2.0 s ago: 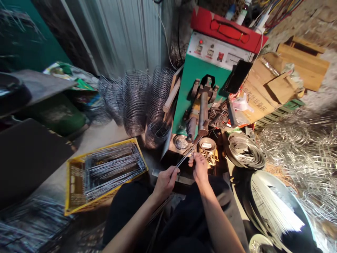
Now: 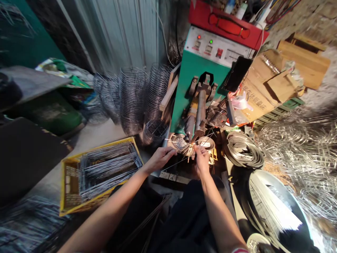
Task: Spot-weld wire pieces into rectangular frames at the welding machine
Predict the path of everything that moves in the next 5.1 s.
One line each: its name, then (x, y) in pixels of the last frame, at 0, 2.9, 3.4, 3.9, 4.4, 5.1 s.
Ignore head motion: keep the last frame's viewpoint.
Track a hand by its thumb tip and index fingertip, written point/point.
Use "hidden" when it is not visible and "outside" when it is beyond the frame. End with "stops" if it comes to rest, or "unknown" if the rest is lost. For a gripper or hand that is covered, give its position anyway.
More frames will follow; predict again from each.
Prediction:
rectangular wire frame: (180, 155) (177, 178) (169, 193) (147, 210) (175, 205) (188, 200)
straight wire rod: hidden hidden hidden (262, 201) (223, 217) (204, 198)
left hand: (176, 150)/(176, 157) (185, 180)/(182, 180) (125, 226)/(130, 208) outside/(99, 228) (127, 251)/(125, 215) (148, 239)/(146, 207)

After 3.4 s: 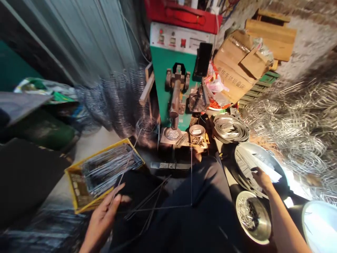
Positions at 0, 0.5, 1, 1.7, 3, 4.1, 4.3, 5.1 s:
rectangular wire frame: (158, 170) (142, 187) (161, 175) (174, 172) (177, 168) (173, 146) (171, 127) (167, 113)
straight wire rod: hidden (235, 162) (198, 175) (187, 168) (179, 165) (177, 149) (171, 127) (168, 112)
left hand: (122, 195)/(126, 185) (104, 224)/(105, 205) (127, 211)/(124, 192) (143, 201)/(142, 185) (145, 200)/(141, 185) (148, 177)/(143, 162) (150, 148)/(147, 138) (149, 128)/(145, 121)
right hand: (252, 173)/(250, 173) (236, 174)/(236, 164) (204, 199)/(200, 175) (187, 196)/(183, 178) (185, 206)/(176, 183) (180, 177)/(176, 161) (177, 150)/(178, 136) (175, 129)/(177, 122)

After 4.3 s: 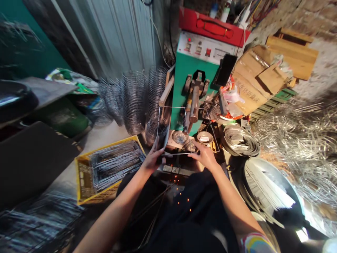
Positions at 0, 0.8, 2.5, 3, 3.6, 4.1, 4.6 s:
rectangular wire frame: (187, 131) (183, 117) hidden hidden (189, 156) (184, 154) (182, 152)
straight wire rod: (187, 131) (184, 116) hidden hidden hidden hidden hidden
small metal pin: hidden hidden hidden hidden (239, 177) (199, 156) (188, 148)
left hand: (166, 150)/(162, 138) (165, 130)/(161, 122) unknown
right hand: (190, 155)/(192, 141) (189, 133)/(192, 127) unknown

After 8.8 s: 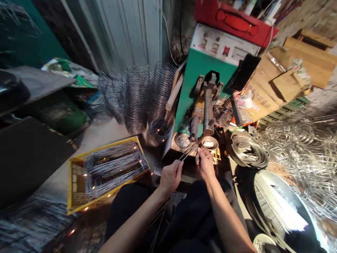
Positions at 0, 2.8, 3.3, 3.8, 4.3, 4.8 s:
rectangular wire frame: (186, 153) hidden hidden (109, 154) (113, 162) (115, 168)

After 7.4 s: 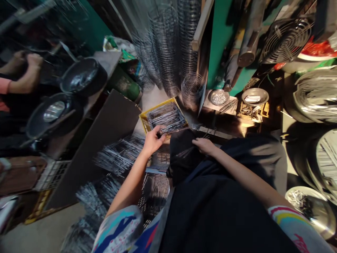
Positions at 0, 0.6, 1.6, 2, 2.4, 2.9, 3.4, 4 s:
bunch of bent wire frames: (176, 144) (184, 139) (186, 138) (184, 137) (179, 137) (189, 142) stops
left hand: (165, 135)/(166, 128) (179, 138)/(182, 130) (176, 139)/(173, 135) (171, 134)/(167, 128) (169, 130)/(166, 125) (181, 144)/(183, 137) (181, 144)/(185, 138) (180, 149)/(186, 139)
right hand: (198, 145)/(194, 144) (196, 141)/(194, 137) (201, 143)/(194, 142) (203, 145)/(196, 144) (199, 150)/(192, 149) (200, 150)/(194, 148) (199, 152)/(197, 151) (202, 148)/(196, 145)

